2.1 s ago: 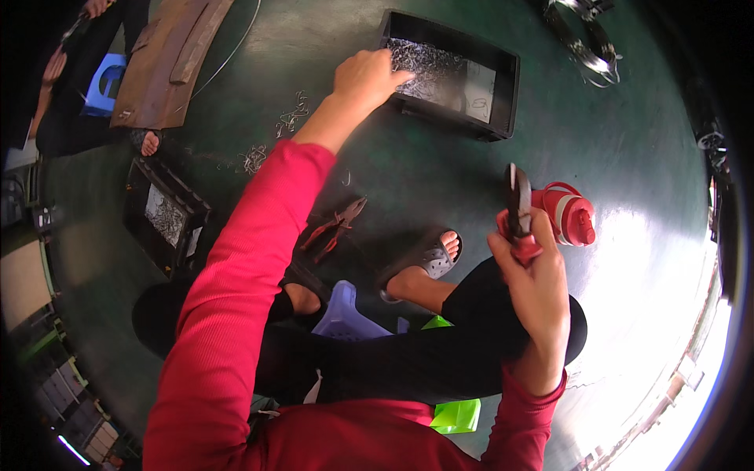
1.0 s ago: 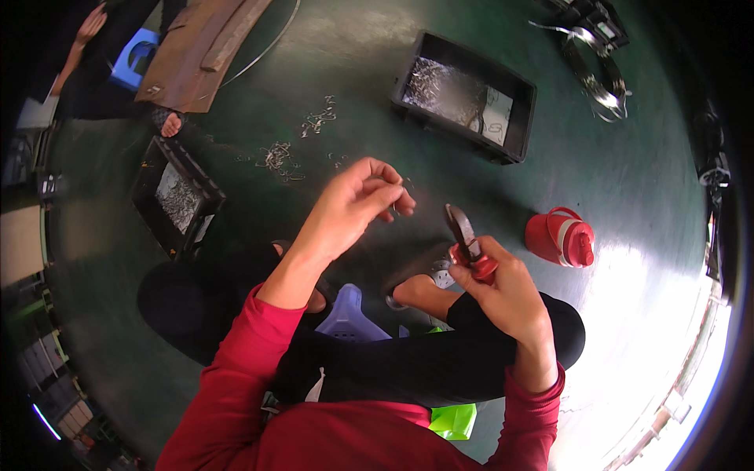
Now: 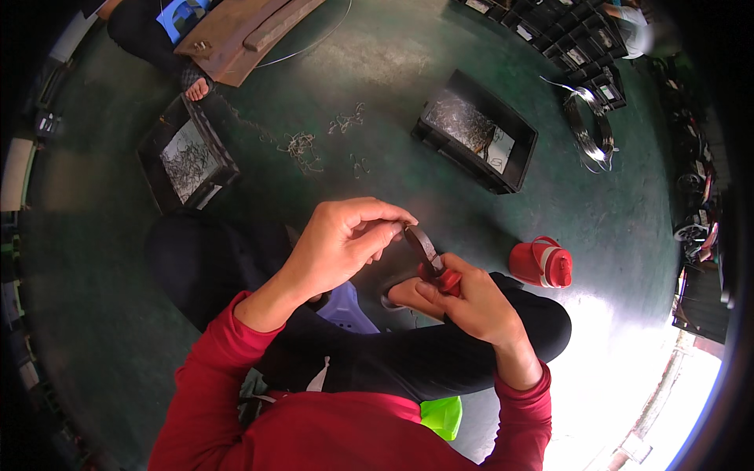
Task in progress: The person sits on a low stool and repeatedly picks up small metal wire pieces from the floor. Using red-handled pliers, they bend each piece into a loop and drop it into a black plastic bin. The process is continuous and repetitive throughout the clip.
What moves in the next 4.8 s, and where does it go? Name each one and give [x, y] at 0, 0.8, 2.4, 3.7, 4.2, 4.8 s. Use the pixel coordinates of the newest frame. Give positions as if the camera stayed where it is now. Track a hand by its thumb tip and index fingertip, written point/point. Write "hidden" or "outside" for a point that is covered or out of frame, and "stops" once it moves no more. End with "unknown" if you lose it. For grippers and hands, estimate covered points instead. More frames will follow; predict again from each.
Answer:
red-handled cutting pliers: [436, 266] [456, 277] [418, 299] [451, 264] [446, 261] [528, 240]
small metal wire hook: [403, 226] [423, 249] [409, 211] [427, 230] [425, 230] [447, 162]
left hand: [393, 228]/[411, 221] [408, 258]/[423, 245] [398, 216]/[421, 209] [412, 245]/[436, 219] [413, 243]/[435, 215] [447, 169]/[444, 169]
right hand: [419, 287]/[430, 276] [432, 278]/[445, 273] [411, 308]/[382, 309] [424, 265]/[440, 261] [421, 260]/[438, 258] [507, 248]/[517, 242]

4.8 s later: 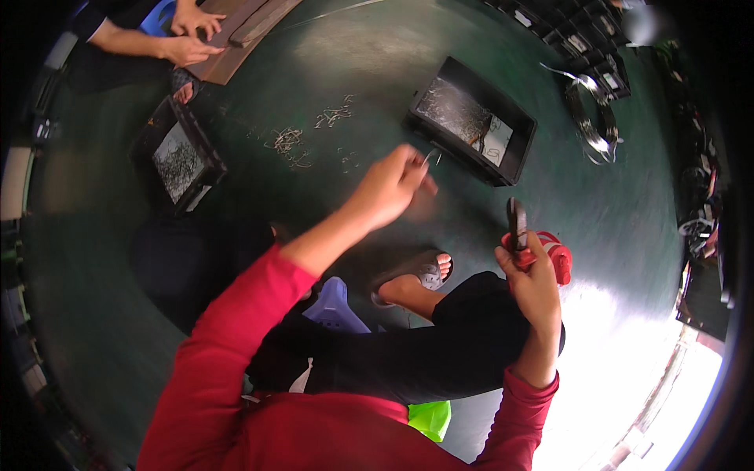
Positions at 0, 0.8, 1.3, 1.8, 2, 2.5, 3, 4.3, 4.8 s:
red-handled cutting pliers: [520, 241] [516, 246] [501, 239] [455, 266] [446, 271] [441, 271] [446, 274] [455, 279] [453, 273]
small metal wire hook: hidden [351, 168] [424, 139] [421, 214] [419, 228] [411, 229] [411, 249] [406, 264] [405, 263]
left hand: [431, 165]/[428, 164] [347, 167]/[349, 163] [417, 135]/[420, 142] [413, 209]/[427, 216] [408, 222]/[428, 225] [402, 227]/[423, 232] [396, 252]/[426, 248] [391, 268]/[403, 280] [390, 268]/[405, 279]
right hand: [496, 251]/[508, 243] [505, 251]/[516, 240] [492, 249]/[505, 238] [440, 291]/[447, 274] [427, 297]/[435, 282] [422, 294]/[432, 283] [424, 288]/[436, 281] [433, 286]/[446, 274] [441, 273]/[449, 258]

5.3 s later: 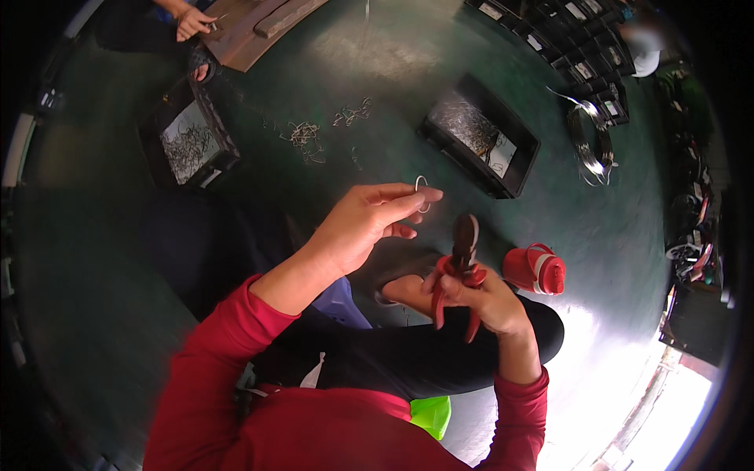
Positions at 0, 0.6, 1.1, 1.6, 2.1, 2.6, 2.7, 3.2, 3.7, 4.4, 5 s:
red-handled cutting pliers: [461, 271] [430, 288] [460, 270] [460, 268] [455, 260] [521, 247] [532, 246] [529, 247] [521, 241] [509, 239] [461, 252]
small metal wire hook: [422, 194] [422, 202] [435, 224] [433, 232] [430, 226] [468, 139] hidden hidden hidden hidden hidden
small metal wire hook: hidden hidden hidden hidden hidden hidden hidden hidden hidden [403, 117] [442, 197]
small cluster of wire hooks: [351, 113] [351, 113] [351, 113] [351, 113] [351, 113] [351, 113] [351, 113] [360, 107] [375, 142] stops
left hand: [416, 196]/[432, 195] [416, 209]/[435, 194] [420, 217]/[435, 223] [418, 231]/[440, 234] [419, 229]/[439, 226] [465, 145]/[458, 137] [494, 124]/[482, 106] [362, 122]/[360, 106] [358, 137]/[356, 119] [399, 111]/[397, 114] [437, 194]/[447, 191]
right hand: [443, 279]/[434, 275] [423, 289]/[395, 304] [440, 283]/[447, 281] [439, 275]/[447, 267] [433, 263]/[447, 259] [501, 250]/[503, 241] [511, 248]/[513, 238] [512, 248]/[515, 240] [500, 248]/[504, 239] [488, 243]/[495, 230] [450, 273]/[454, 262]

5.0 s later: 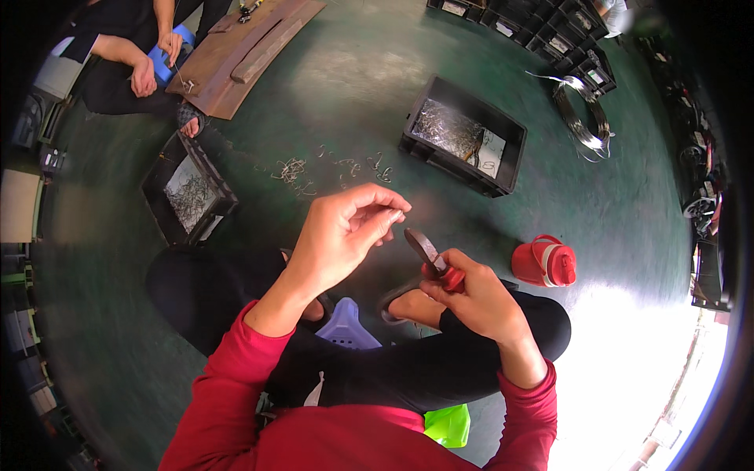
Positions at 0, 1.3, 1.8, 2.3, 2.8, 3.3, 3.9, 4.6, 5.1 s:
red-handled cutting pliers: [438, 264] [428, 276] [441, 280] [450, 283] [445, 278] [443, 270] [415, 311] [448, 276] [462, 277]
small metal wire hook: [399, 214] [387, 239] [400, 250] [408, 257] [407, 253] [395, 239] [391, 245] [402, 243] [399, 252]
left hand: [393, 213]/[404, 208] [376, 240]/[389, 232] [384, 256]/[406, 250] [396, 267]/[416, 248] [396, 267]/[412, 243] [387, 244]/[403, 234] [381, 242]/[400, 230] [386, 251]/[405, 245] [388, 256]/[415, 253]
right hand: [428, 287]/[434, 274] [409, 296]/[425, 288] [421, 296]/[430, 285] [425, 289]/[438, 281] [421, 279]/[435, 272] [426, 286]/[434, 276] [400, 322]/[384, 324] [442, 288]/[458, 282] [472, 285]/[473, 268]

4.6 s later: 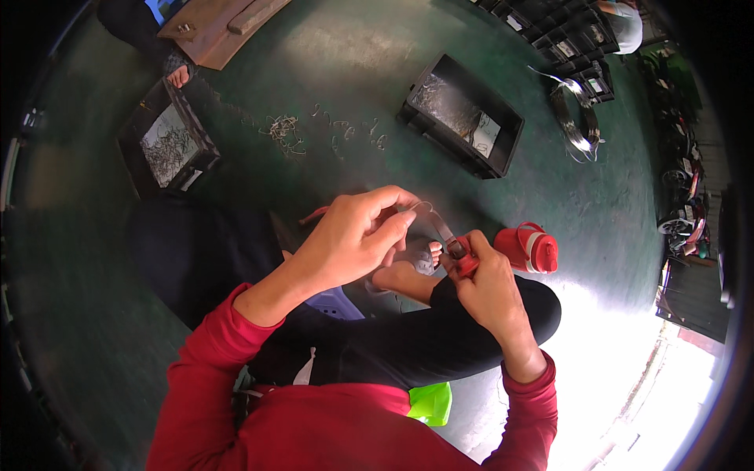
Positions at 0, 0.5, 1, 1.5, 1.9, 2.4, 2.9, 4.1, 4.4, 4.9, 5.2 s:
red-handled cutting pliers: [455, 247] [469, 250] [461, 253] [459, 254] [454, 249] [467, 242] [464, 257] [464, 233] [420, 252] [404, 254] [410, 252]
small metal wire hook: [421, 207] [415, 217] [422, 219] [422, 222] [421, 219] [392, 160] hidden hidden hidden hidden hidden
small metal wire hook: hidden hidden hidden hidden hidden hidden hidden [428, 128] [399, 148] [380, 170] [383, 171]
left hand: [405, 214]/[421, 210] [404, 219]/[430, 220] [411, 221]/[438, 222] [411, 227]/[436, 226] [413, 225]/[431, 220] [387, 158]/[382, 163] [390, 108]/[387, 106] [424, 131]/[431, 126] [400, 151]/[405, 146] [377, 168]/[383, 161] [377, 173]/[383, 163]
right hand: [448, 259]/[464, 254] [478, 259]/[482, 242] [450, 272]/[459, 253] [443, 270]/[454, 256] [445, 260]/[460, 254] [471, 254]/[481, 238] [478, 268]/[481, 249] [459, 249]/[466, 235] [402, 263]/[392, 258] [386, 267]/[370, 267] [385, 264]/[375, 266]

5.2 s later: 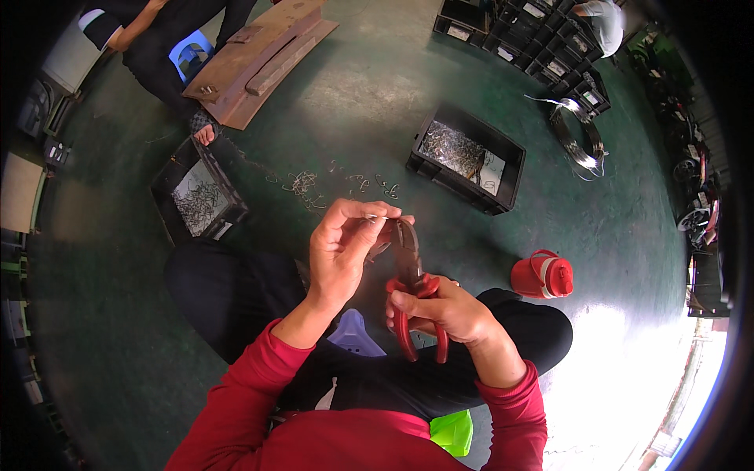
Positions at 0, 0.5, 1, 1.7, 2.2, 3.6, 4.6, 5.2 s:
red-handled cutting pliers: [413, 285] [439, 276] [444, 275] [440, 263] [416, 301] [442, 279] [455, 281] [454, 289]
small metal wire hook: [382, 218] [402, 238] [406, 246] [407, 233] [392, 217] [409, 237] [413, 246] [416, 254]
left hand: [377, 220]/[381, 211] [391, 241]/[412, 239] [391, 253]/[414, 240] [396, 246]/[411, 230] [385, 216]/[400, 213] [396, 245]/[405, 229] [399, 251]/[422, 243] [404, 256]/[428, 255]
right hand: [391, 295]/[385, 299] [422, 295]/[431, 286] [422, 288]/[432, 279] [418, 269]/[435, 260] [405, 311]/[384, 311] [424, 296]/[436, 288] [441, 301]/[447, 287] [437, 305]/[444, 294]

